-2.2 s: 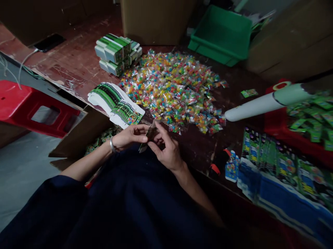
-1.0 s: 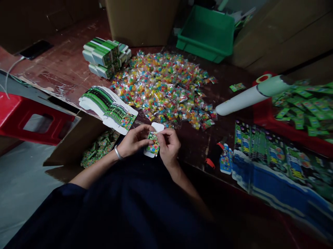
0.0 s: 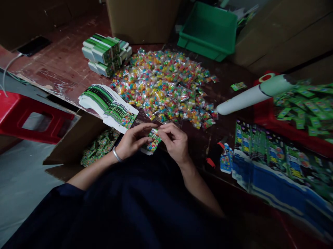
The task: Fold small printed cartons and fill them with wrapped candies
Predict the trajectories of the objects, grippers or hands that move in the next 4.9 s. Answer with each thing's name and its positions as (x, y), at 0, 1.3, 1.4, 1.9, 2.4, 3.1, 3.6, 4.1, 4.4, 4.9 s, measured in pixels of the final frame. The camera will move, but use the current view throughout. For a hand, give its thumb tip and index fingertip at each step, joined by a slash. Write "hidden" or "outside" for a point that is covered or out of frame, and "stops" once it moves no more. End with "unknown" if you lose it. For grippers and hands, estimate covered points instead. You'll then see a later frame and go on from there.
small green printed carton: (152, 141) (155, 136) (155, 136) (157, 135) (155, 139) (154, 137) (149, 139) hidden hidden hidden
small green printed carton: hidden hidden hidden hidden hidden hidden (127, 120) (127, 120) (127, 119) (137, 128)
left hand: (155, 139)/(156, 129) (151, 139)/(154, 136) (153, 141)/(155, 135) (158, 141)/(156, 125) unknown
right hand: (158, 131)/(158, 136) (163, 131)/(158, 129) (160, 129)/(159, 126) (159, 131)/(160, 127) (160, 131)/(159, 132) (157, 126)/(160, 129) (157, 130)/(155, 136) (126, 136)/(128, 125) (130, 130)/(128, 130) (139, 145)/(140, 129)

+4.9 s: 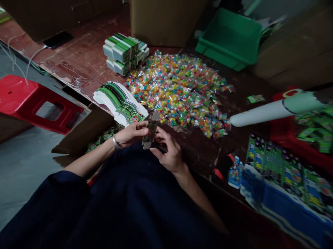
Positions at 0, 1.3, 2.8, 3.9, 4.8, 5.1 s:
small green printed carton: (150, 130) (169, 136) (159, 148) (158, 137) (167, 139) (167, 138)
left hand: (150, 131)/(157, 129) (172, 143)/(168, 122) (166, 146)/(163, 137) (154, 140)/(150, 134) (169, 149)/(161, 137) (167, 145)/(163, 124)
right hand: (149, 147)/(152, 131) (174, 137)/(179, 130) (166, 141)/(165, 141) (177, 128)/(177, 127) (167, 127)/(168, 131) (170, 133)/(174, 122)

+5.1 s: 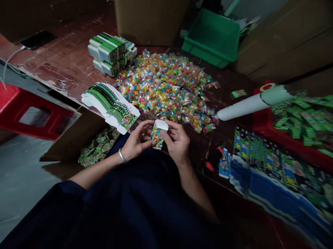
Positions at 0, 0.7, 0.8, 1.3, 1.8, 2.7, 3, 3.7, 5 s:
small green printed carton: (158, 136) (156, 140) (154, 138) (155, 139) (135, 145) hidden hidden hidden hidden
fanned stack of flat green cartons: (110, 106) (110, 106) (110, 106) (110, 106) (110, 106) (119, 110) (121, 112) (126, 114) (128, 111)
left hand: (159, 143)/(154, 122) (158, 144)/(151, 127) (156, 142)/(152, 125) (155, 143)/(158, 123) (135, 146)/(140, 139) (119, 102)/(112, 91) (134, 114)/(128, 101) (151, 128)/(146, 111) (168, 145)/(167, 146)
right hand: (161, 131)/(165, 120) (159, 129)/(163, 130) (157, 128)/(160, 129) (157, 126)/(161, 129) (155, 133)/(151, 127) (134, 139)/(129, 124) (142, 141)/(139, 127) (151, 147)/(156, 134) (182, 135)/(181, 131)

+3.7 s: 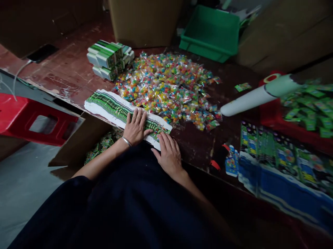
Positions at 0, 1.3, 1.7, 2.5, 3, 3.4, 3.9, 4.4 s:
small green printed carton: hidden (166, 146) (168, 144) (163, 141) (161, 147) (161, 146) (159, 149) (164, 152)
left hand: (152, 129)/(146, 113) (167, 145)/(167, 146) (164, 156)/(173, 144) (165, 145)/(162, 129) (166, 150)/(157, 134) (162, 150)/(162, 130) (165, 150)/(163, 136) (164, 149)/(158, 135)
right hand: (153, 148)/(157, 134) (182, 134)/(180, 130) (164, 151)/(168, 145) (166, 138)/(170, 129) (168, 137)/(170, 135) (165, 134)/(168, 137) (165, 141)/(165, 141) (190, 121)/(188, 119)

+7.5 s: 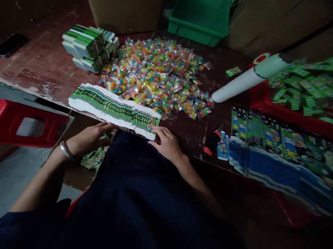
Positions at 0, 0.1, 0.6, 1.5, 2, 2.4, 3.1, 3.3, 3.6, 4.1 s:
small green printed carton: (151, 126) (152, 126) (151, 128) (155, 135) (154, 137) (153, 140) (151, 143) (150, 143) (154, 142) (156, 127)
wrapped candy packet: hidden hidden hidden hidden hidden hidden hidden hidden (179, 109) (185, 117)
left hand: (115, 140)/(121, 132) (118, 138)/(121, 131) (149, 122)/(156, 128) (157, 132)/(153, 131) (157, 138)/(157, 130) (157, 137)/(149, 127) (155, 139)/(157, 130) (155, 140)/(154, 133) (153, 137)/(144, 130) (152, 135)/(149, 129)
right hand: (150, 140)/(150, 132) (151, 139)/(150, 135) (154, 148)/(150, 146) (158, 132)/(159, 135) (161, 129)/(161, 129) (158, 130)/(161, 131) (159, 131)/(160, 135) (158, 139)/(156, 137) (176, 110)/(177, 110) (190, 115)/(192, 119)

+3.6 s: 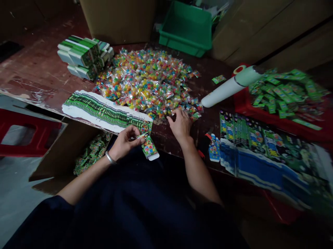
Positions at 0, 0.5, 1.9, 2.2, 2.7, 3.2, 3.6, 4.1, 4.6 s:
small green printed carton: (149, 147) (151, 131) (148, 141) (147, 141) (143, 143) hidden hidden hidden hidden
wrapped candy packet: (172, 114) (177, 122) hidden hidden hidden hidden hidden hidden hidden
handful of wrapped candy packets: hidden hidden (190, 112) (190, 112) (190, 112) (189, 109) (176, 117) (177, 124) (177, 124)
left hand: (148, 141)/(139, 134) (147, 140)/(143, 133) (151, 141)/(144, 130) (150, 142)/(143, 130) (143, 143)/(144, 135) (82, 141)/(88, 144) (113, 146)/(112, 148) (134, 135)/(136, 134) (139, 128)/(146, 136)
right hand: (169, 115)/(170, 115) (181, 120)/(183, 123) (152, 133)/(154, 128) (148, 131)/(153, 131) (157, 129)/(153, 131) (189, 99)/(188, 95) (179, 108)/(179, 104) (144, 144)/(143, 127) (150, 145)/(144, 143)

